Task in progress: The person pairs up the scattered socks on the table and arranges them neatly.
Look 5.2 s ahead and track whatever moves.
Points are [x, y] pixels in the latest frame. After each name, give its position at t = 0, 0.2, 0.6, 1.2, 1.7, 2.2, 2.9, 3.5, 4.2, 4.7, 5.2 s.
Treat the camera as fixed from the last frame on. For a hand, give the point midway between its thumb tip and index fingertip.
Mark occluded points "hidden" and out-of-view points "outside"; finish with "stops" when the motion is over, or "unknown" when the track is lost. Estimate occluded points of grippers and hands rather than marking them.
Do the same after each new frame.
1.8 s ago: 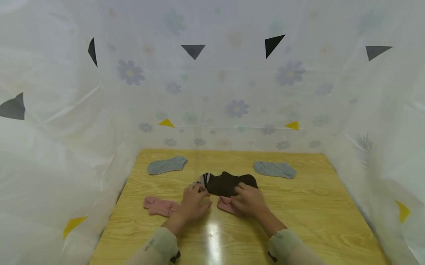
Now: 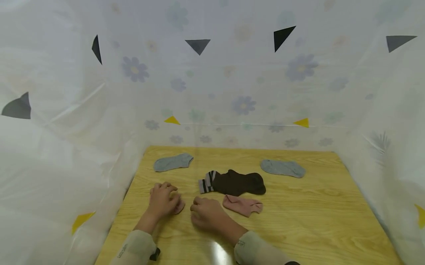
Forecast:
pink ankle sock: [178, 206] [178, 206] [178, 206] [163, 205] [160, 204] [161, 203] [167, 202] [176, 201] [189, 203] [197, 203] [207, 204]
left hand: [180, 192] [170, 192] [162, 193] [162, 195] [163, 197] [162, 196] [165, 194] [171, 188] [180, 186] [189, 186] [196, 186]
right hand: [193, 214] [190, 218] [187, 222] [184, 220] [183, 219] [182, 216] [186, 210] [193, 206] [204, 203] [212, 204] [219, 203]

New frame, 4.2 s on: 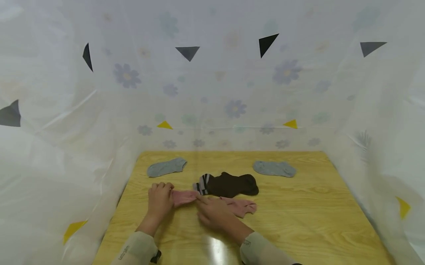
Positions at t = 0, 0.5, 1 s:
pink ankle sock: [180, 197] [188, 196] [196, 196]
left hand: [174, 190] [183, 189] [190, 189]
right hand: [198, 206] [206, 206] [213, 205]

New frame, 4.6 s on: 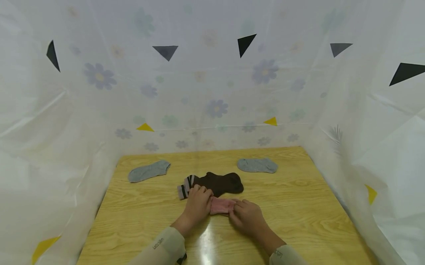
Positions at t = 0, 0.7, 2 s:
left hand: [214, 197] [214, 201] [224, 190]
right hand: [236, 213] [235, 215] [249, 189]

